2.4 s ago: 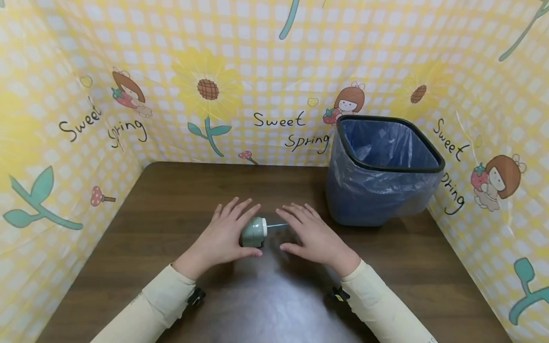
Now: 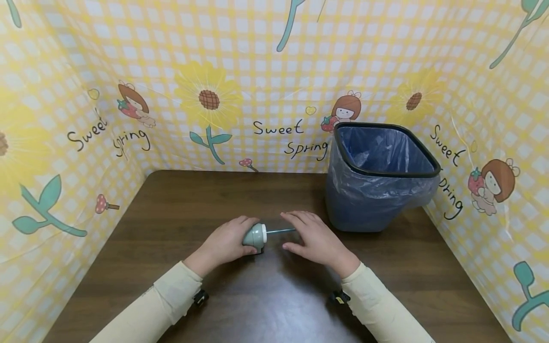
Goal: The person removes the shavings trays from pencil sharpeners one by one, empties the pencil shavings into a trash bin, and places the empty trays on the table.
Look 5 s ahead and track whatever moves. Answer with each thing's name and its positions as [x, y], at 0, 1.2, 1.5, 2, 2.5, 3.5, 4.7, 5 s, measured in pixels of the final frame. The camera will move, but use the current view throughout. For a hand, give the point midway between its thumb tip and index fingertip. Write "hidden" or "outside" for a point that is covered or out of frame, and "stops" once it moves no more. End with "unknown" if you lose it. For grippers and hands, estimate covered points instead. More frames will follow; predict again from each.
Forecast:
mint green pencil sharpener with inserted pencil: [254, 236] [244, 233] [241, 233] [237, 231] [237, 227] [247, 221] [256, 222] [257, 223]
left hand: [250, 234] [241, 232] [237, 231] [234, 230] [235, 227] [244, 221] [254, 221] [254, 221]

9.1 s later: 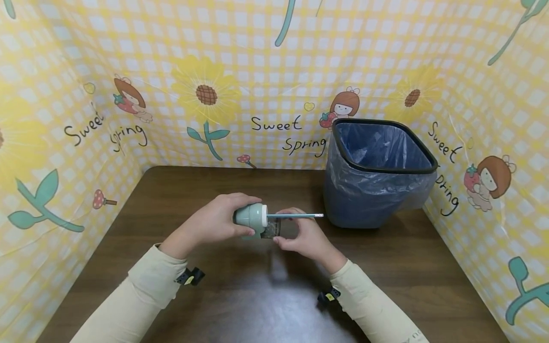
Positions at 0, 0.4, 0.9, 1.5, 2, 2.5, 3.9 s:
left hand: [250, 217] [249, 217] [245, 214] [242, 211] [242, 209] [243, 209] [245, 217]

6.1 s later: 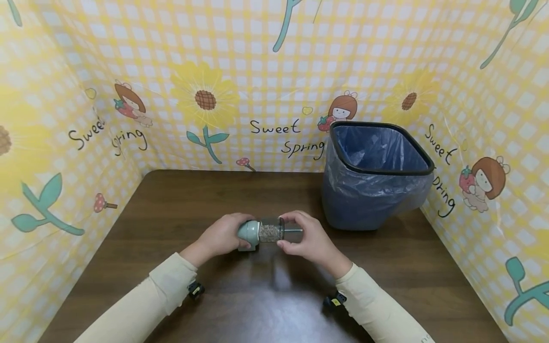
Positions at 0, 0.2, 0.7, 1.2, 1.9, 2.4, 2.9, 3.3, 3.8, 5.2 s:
translucent shavings tray: [271, 231] [271, 231] [274, 228] [277, 224] [278, 221] [280, 217] [282, 212] [283, 208] [286, 201] [293, 186]
right hand: [270, 230] [270, 230] [273, 228] [275, 224] [277, 220] [278, 218] [281, 213] [283, 209] [285, 202] [293, 186]

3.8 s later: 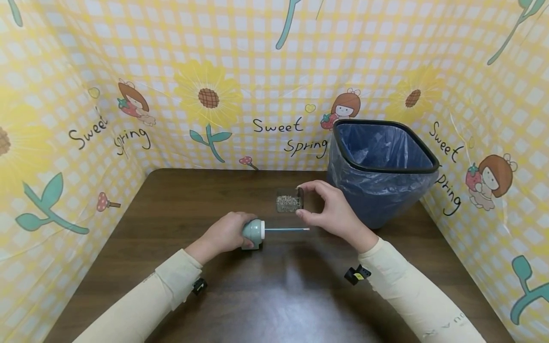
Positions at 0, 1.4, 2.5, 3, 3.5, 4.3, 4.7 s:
translucent shavings tray: [290, 200] [297, 185] [308, 167] [315, 158] [325, 153] [340, 147] [346, 144]
right hand: [289, 200] [297, 184] [310, 167] [316, 159] [326, 153] [339, 147] [347, 145]

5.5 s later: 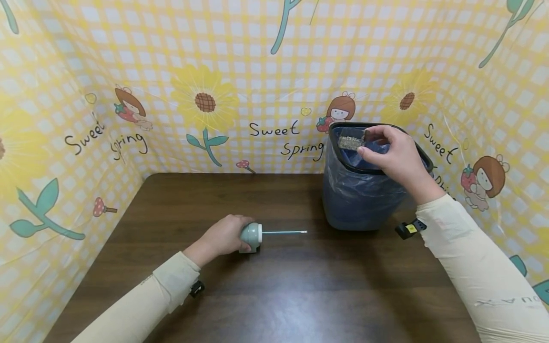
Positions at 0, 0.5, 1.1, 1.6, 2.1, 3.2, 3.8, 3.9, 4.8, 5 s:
translucent shavings tray: [352, 140] [358, 137] [366, 136] [370, 134] [375, 133] [383, 134] [383, 137] [384, 136] stops
right hand: [352, 140] [358, 139] [365, 138] [369, 136] [371, 136] [378, 135] [377, 138] stops

